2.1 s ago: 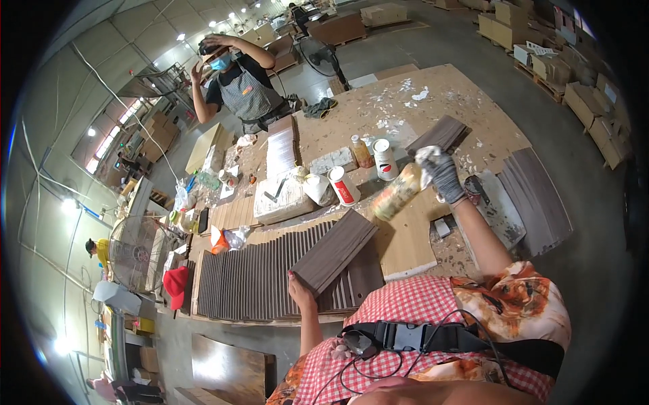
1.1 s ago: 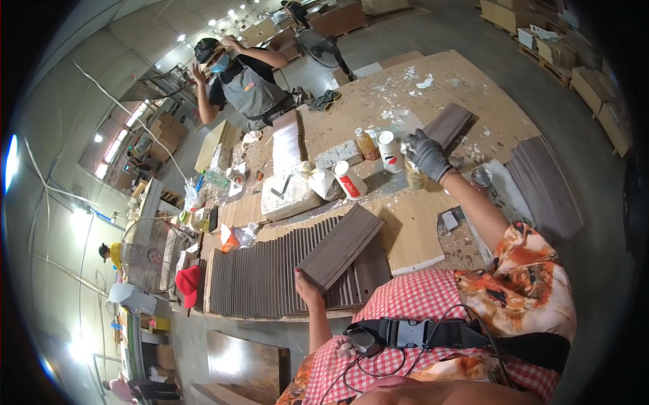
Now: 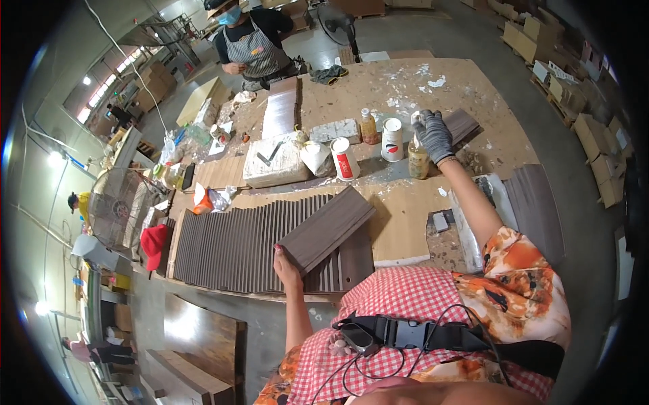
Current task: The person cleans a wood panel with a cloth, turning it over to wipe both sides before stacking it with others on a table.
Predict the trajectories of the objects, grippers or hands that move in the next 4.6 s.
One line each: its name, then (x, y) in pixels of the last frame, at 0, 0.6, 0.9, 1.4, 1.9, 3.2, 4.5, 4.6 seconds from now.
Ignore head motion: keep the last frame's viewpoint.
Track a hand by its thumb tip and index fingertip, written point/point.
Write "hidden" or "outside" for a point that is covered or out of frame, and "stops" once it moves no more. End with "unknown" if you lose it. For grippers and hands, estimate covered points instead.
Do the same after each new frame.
stained white cloth: (418, 119) (306, 249) (314, 223) (357, 198) (378, 223) stops
small gray sanding block: (440, 222) (440, 222) (440, 222) (440, 222) (440, 222) (376, 206) (383, 209) (383, 209)
right hand: (418, 123)/(423, 116) (316, 261)/(301, 247) (314, 244)/(305, 229) (355, 204)/(352, 195) (378, 226)/(380, 218) (375, 205)/(373, 201) (385, 209)/(386, 201) (384, 209)/(385, 201)

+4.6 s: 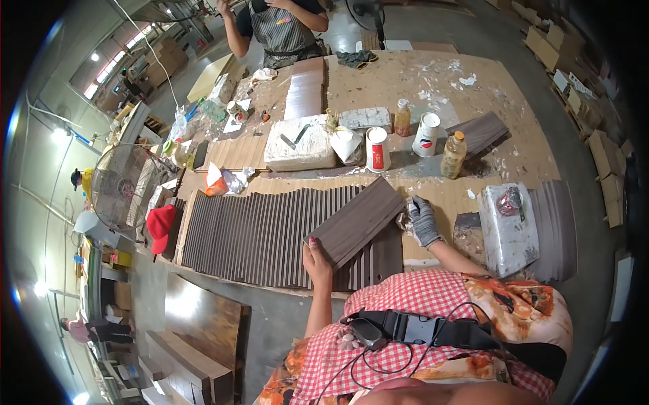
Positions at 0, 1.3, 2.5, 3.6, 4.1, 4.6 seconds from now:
stained white cloth: (407, 222) (407, 222) (407, 222) (412, 222) (399, 184) (389, 194)
small gray sanding block: (412, 205) (399, 187) (378, 176) (449, 200) stops
left hand: (312, 241)/(319, 239) (330, 240)/(323, 237) (328, 241)/(321, 235) (297, 241)/(305, 233) (299, 240)/(304, 234) (303, 240)/(309, 237)
right hand: (412, 205)/(413, 197) (402, 185)/(399, 176) (375, 181)/(372, 178) (416, 228)/(414, 208) (398, 192)/(398, 179) (387, 195)/(383, 190)

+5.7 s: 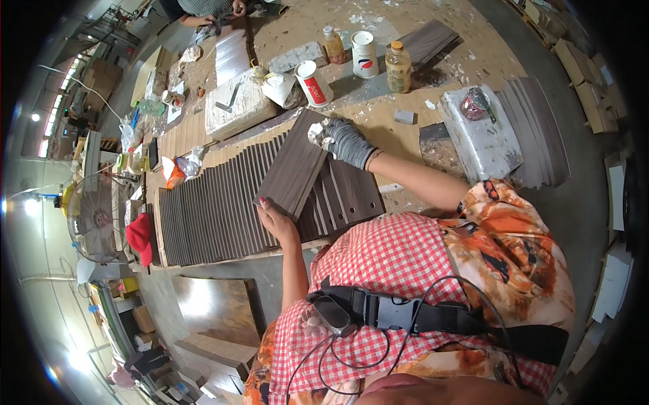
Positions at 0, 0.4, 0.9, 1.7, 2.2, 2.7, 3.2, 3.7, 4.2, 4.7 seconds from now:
stained white cloth: (320, 135) (321, 129) (322, 124) (323, 123) (319, 124) (288, 204) (348, 115) (389, 121) (361, 119) (323, 163)
dark wood panel: (295, 165) (297, 163) (295, 164) (296, 161) (294, 162) (299, 160) (300, 161) (293, 147) (317, 181) (315, 191)
left hand: (262, 203)/(271, 198) (265, 200)/(272, 197) (266, 200)/(271, 195) (268, 199)/(271, 193) (267, 200)/(268, 194) (263, 203)/(268, 196) (260, 200)/(269, 198) (264, 198)/(260, 187) (299, 236)/(304, 227) (292, 249)/(289, 237)
right hand: (321, 144)/(320, 132) (324, 139)/(325, 129) (318, 126)/(318, 124) (322, 127)/(323, 121) (319, 122)/(316, 107) (300, 212)/(293, 206) (352, 120)/(350, 113) (392, 119)/(391, 111) (369, 117)/(366, 107) (341, 174)/(326, 159)

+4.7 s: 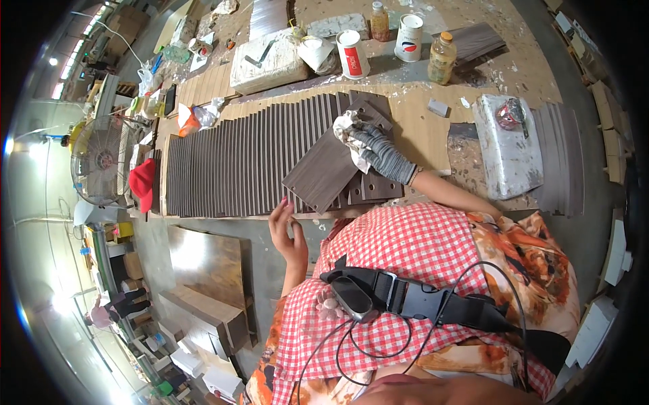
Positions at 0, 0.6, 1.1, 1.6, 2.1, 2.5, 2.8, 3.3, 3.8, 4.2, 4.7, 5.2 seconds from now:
stained white cloth: (351, 136) (361, 123) (403, 130) (454, 154) (454, 154) (454, 154) (454, 154) (454, 154) (394, 120) (370, 119) (368, 142) (347, 84)
dark wood panel: (333, 163) (341, 159) (332, 142) (473, 135) (582, 125) (604, 146) (567, 148) (565, 137) (572, 128) stops
dark wood panel: (380, 172) (380, 172) (380, 172) (380, 172) (380, 172) (380, 172) (380, 172) (380, 172) (380, 172) (380, 172) (359, 118) (327, 126)
left hand: (299, 218)/(299, 205) (292, 178)/(292, 178) (272, 180)/(268, 172) (402, 173)/(413, 164) (413, 176)/(422, 157) (308, 134)/(310, 119) (300, 134)/(300, 123) (338, 156)/(326, 132) (348, 193)/(324, 158) (343, 187)/(326, 150) (358, 178)/(339, 139) (317, 157)/(321, 143)
right hand: (363, 151)/(351, 132) (363, 130)/(354, 118) (401, 139)/(395, 130) (423, 142)/(411, 127) (536, 124)/(524, 101) (613, 161)/(612, 153) (580, 148)/(580, 147) (558, 139)/(583, 133) (394, 127)/(398, 102) (368, 120)/(365, 117) (365, 163)/(364, 149) (358, 93)/(352, 80)

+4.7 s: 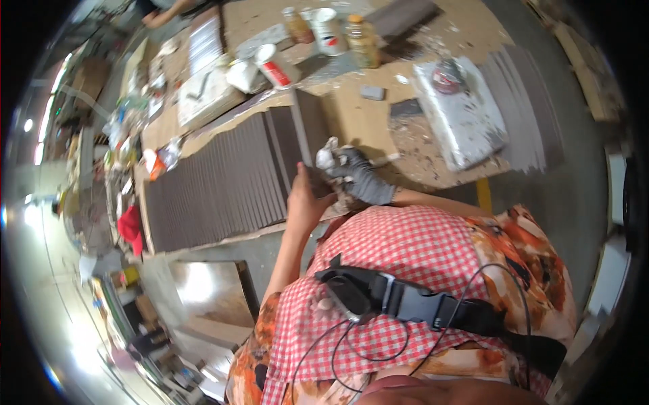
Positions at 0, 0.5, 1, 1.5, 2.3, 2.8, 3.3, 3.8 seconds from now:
stained white cloth: (330, 158) (292, 113) (255, 156) (306, 73) (244, 132) (261, 115) (263, 115) (267, 108)
dark wood panel: (312, 142) (296, 155) (266, 190) (224, 161) (262, 179) (262, 180) (258, 180) (261, 173)
left hand: (329, 194)/(301, 162) (283, 189)/(284, 173) (245, 215)/(251, 210) (244, 221)/(232, 208) (291, 237)/(235, 226) (288, 234)/(236, 226) (286, 237)/(235, 229) (242, 240)/(250, 234)
right hand: (332, 178)/(328, 164) (307, 114)/(298, 104) (272, 155)/(254, 147) (319, 61)/(314, 59) (261, 110)/(255, 121) (266, 138)/(261, 138) (274, 118)/(266, 110) (281, 109)/(269, 97)

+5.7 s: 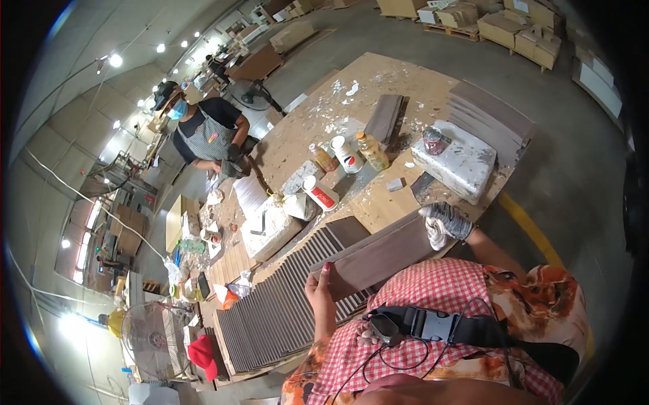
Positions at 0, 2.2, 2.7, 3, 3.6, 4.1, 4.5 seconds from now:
stained white cloth: (434, 229) (544, 149) (460, 168) (381, 214) (381, 258) (378, 265) (378, 258)
dark wood panel: (376, 255) (497, 112) stops
dark wood panel: (351, 233) (351, 233) (351, 233) (351, 233) (351, 233) (351, 233) (360, 245)
left hand: (325, 268)/(326, 267) (375, 259)/(344, 253) (384, 286)/(350, 262) (381, 292)/(349, 266) (378, 297)/(354, 265) (375, 302)/(354, 268) (357, 269)/(337, 270)
right hand: (428, 215)/(429, 221) (532, 124)/(541, 136) (464, 148)/(456, 145) (383, 208)/(379, 208) (381, 264)/(375, 260) (385, 270)/(374, 265) (381, 257)/(374, 257)

